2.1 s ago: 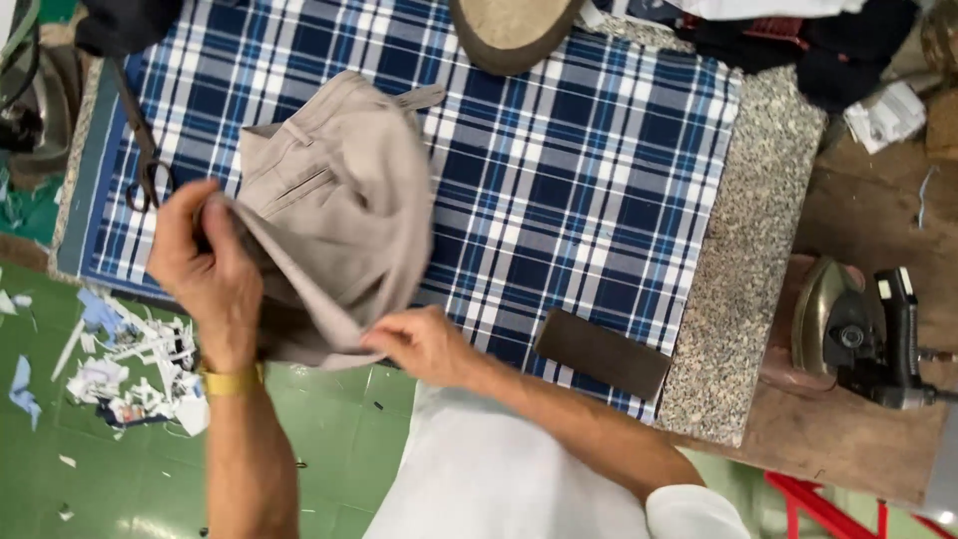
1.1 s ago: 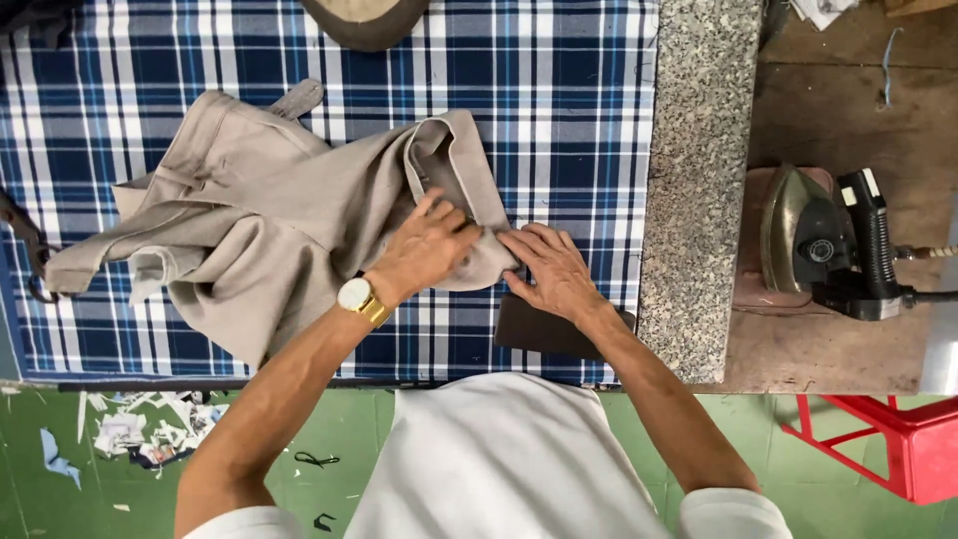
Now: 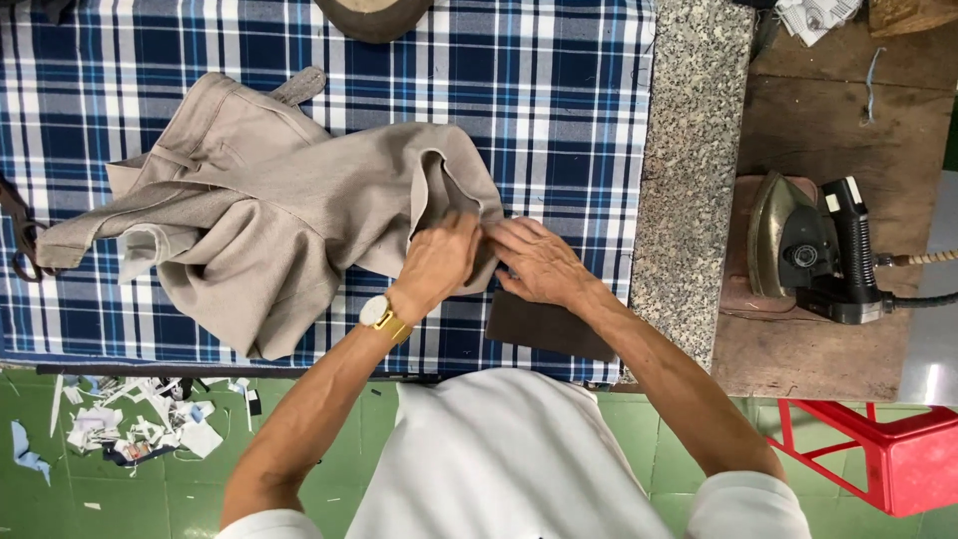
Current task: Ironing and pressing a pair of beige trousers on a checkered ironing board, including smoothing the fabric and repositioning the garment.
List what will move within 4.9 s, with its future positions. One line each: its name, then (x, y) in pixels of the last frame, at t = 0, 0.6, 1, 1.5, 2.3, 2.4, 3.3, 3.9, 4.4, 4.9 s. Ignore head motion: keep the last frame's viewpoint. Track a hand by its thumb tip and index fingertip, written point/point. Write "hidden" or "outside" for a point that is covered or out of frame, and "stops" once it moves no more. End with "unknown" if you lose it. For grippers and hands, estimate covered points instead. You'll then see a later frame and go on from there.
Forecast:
left hand: (480, 230)/(471, 236) (487, 201)/(482, 162) (495, 226)/(494, 197) (503, 229)/(496, 188) (506, 234)/(500, 188) (504, 238)/(499, 191) (509, 250)/(489, 172) stops
right hand: (495, 274)/(494, 250) (512, 270)/(508, 257) (506, 272)/(506, 257) (510, 268)/(505, 252) (521, 261)/(508, 245) (520, 261)/(508, 244) (531, 242)/(516, 219) (529, 238)/(504, 218) (537, 241)/(504, 220) (594, 239)/(579, 206)

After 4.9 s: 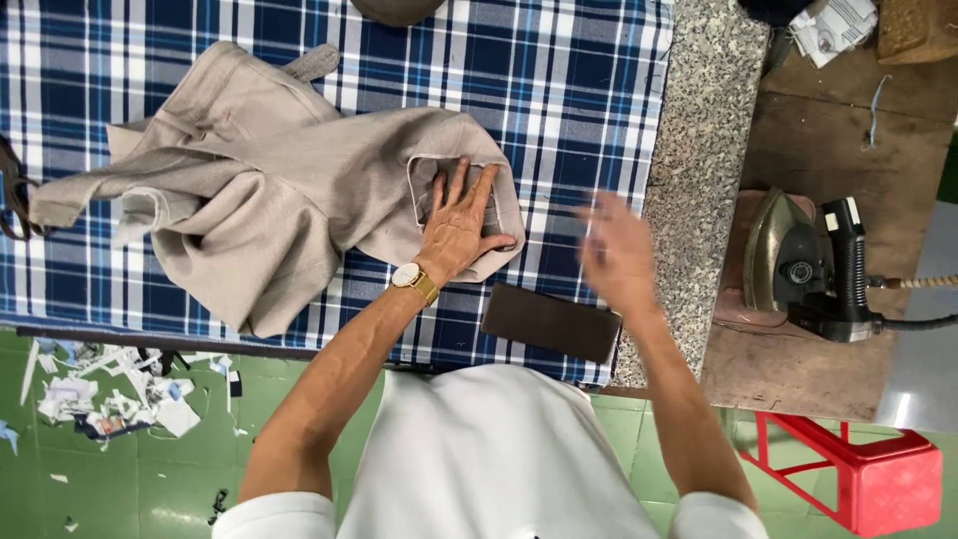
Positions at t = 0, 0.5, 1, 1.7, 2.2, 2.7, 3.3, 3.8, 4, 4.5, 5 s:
steam iron with black handle: (810, 269) (805, 266) (788, 288) (560, 238) (552, 211) (554, 196) (563, 208) (566, 213) (546, 216) (539, 209) (580, 225)
dark rectangular pressing block: (551, 322) (551, 322) (551, 322) (551, 322) (551, 322) (551, 322) (551, 322) (551, 322) (551, 322) (552, 320) (457, 279)
left hand: (515, 245)/(491, 163) (513, 245)/(491, 165) (514, 245)/(493, 164) (513, 249)/(479, 160) (493, 234)/(465, 163) (519, 269)/(518, 264) (526, 265)/(520, 267) (537, 271)/(521, 267) (539, 271)/(522, 265) (547, 359)/(572, 299) (456, 325)/(428, 253)
right hand: (597, 241)/(586, 206) (812, 246)/(852, 232) (779, 251)/(797, 245) (510, 231)/(537, 211) (511, 210)/(529, 190) (525, 217)/(535, 196) (521, 206)/(538, 191) (531, 227)/(543, 205) (514, 228)/(525, 217) (509, 221)/(524, 208) (546, 242)/(563, 237)

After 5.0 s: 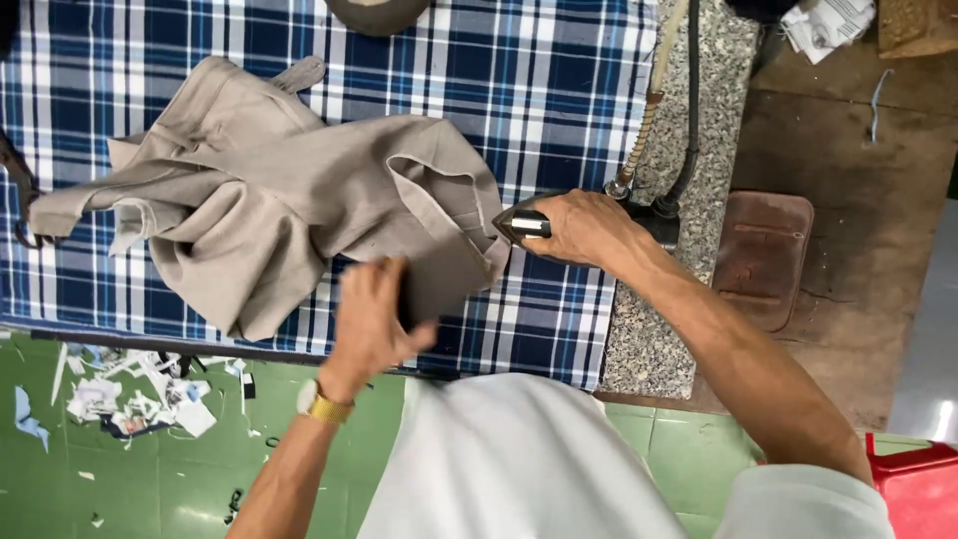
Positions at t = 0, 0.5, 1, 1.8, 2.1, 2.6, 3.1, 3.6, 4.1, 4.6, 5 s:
beige trousers: (284, 187) (284, 187) (284, 187) (283, 194) (277, 201) (230, 204) (279, 197) (277, 193) (283, 194) (274, 192) (273, 189)
steam iron with black handle: (557, 231) (642, 302) (822, 307) (800, 284) stops
dark rectangular pressing block: (437, 284) (509, 206) (521, 218) (555, 333) stops
left hand: (435, 330)/(406, 259) (515, 243)/(523, 180) (536, 256)/(540, 205) (415, 160)/(398, 138) (377, 171)/(382, 173) (346, 144)/(341, 135) (432, 166)/(404, 117) (409, 151)/(394, 135) (446, 217)/(446, 203) (442, 204)/(453, 161) (465, 201)/(475, 184)
right hand: (520, 248)/(539, 242) (607, 305)/(619, 290) (815, 259)/(832, 298) (513, 235)/(527, 233) (480, 235)/(500, 225) (387, 327)/(381, 306) (470, 275)/(497, 243) (484, 259)/(483, 241) (468, 293)/(472, 250) (478, 272)/(478, 266) (482, 275)/(482, 271)

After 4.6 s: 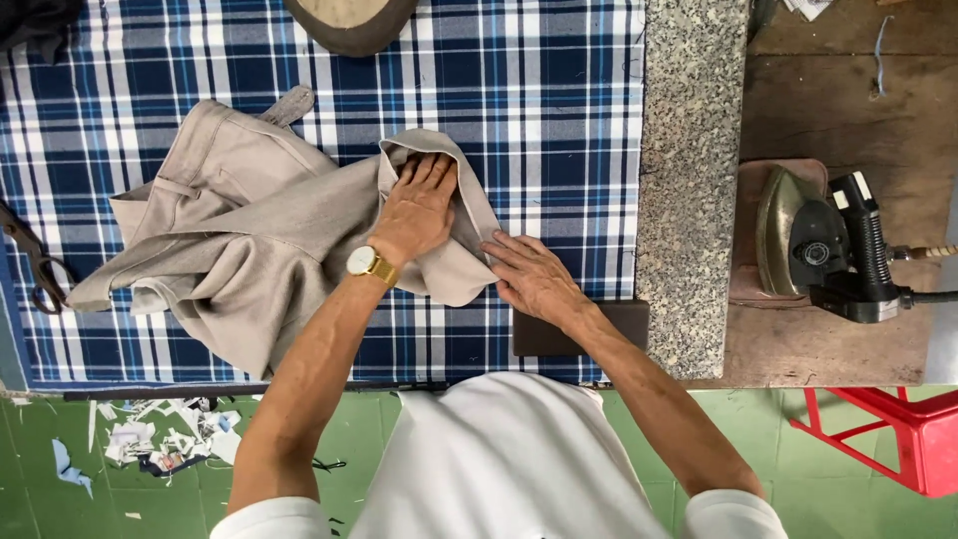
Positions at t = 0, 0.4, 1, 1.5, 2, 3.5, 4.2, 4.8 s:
left hand: (450, 215)/(456, 170) (475, 210)/(483, 192) (475, 208)/(474, 169) (490, 231)/(476, 166) (490, 235)/(474, 167) (485, 237)/(449, 157) stops
right hand: (497, 278)/(495, 272) (501, 281)/(500, 277) (505, 290)/(512, 291) (504, 291)/(509, 290) (505, 291)/(509, 289) (491, 238)/(469, 180) (491, 240)/(467, 160) (858, 244)/(934, 198)

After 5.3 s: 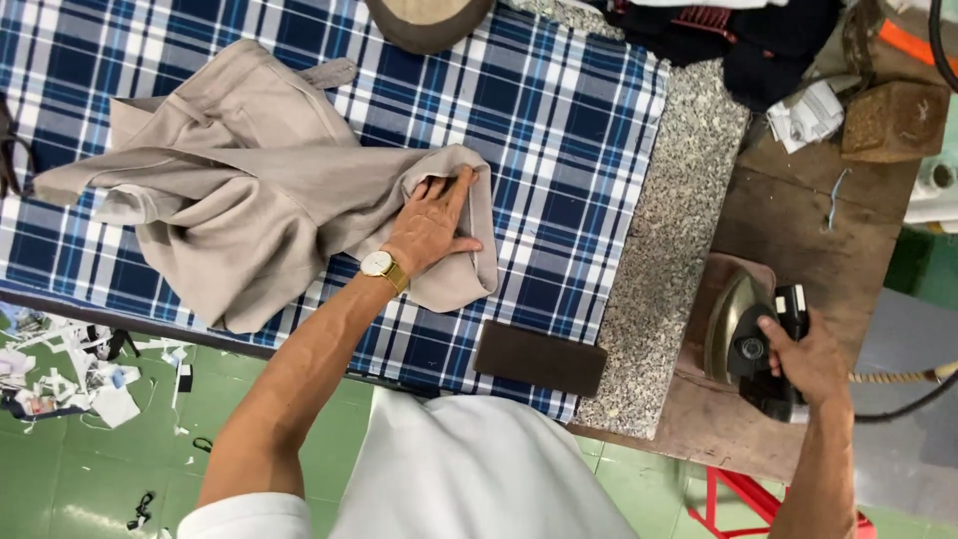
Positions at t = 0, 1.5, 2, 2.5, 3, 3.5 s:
steam iron with black handle: (760, 344) (508, 212) (514, 213) (529, 242) (646, 364) (780, 355)
dark rectangular pressing block: (540, 358) (540, 358) (540, 364) (448, 338) (493, 225) (572, 302)
left hand: (484, 248)/(470, 167) (522, 341)/(513, 326) (527, 393)/(557, 352) (467, 370)/(433, 309) (524, 240)/(499, 194) (583, 335)/(587, 296)
right hand: (764, 317)/(775, 328) (486, 186)/(518, 189) (487, 182)/(513, 187) (491, 209)/(519, 220) (615, 326)/(636, 342) (802, 300)/(789, 352)

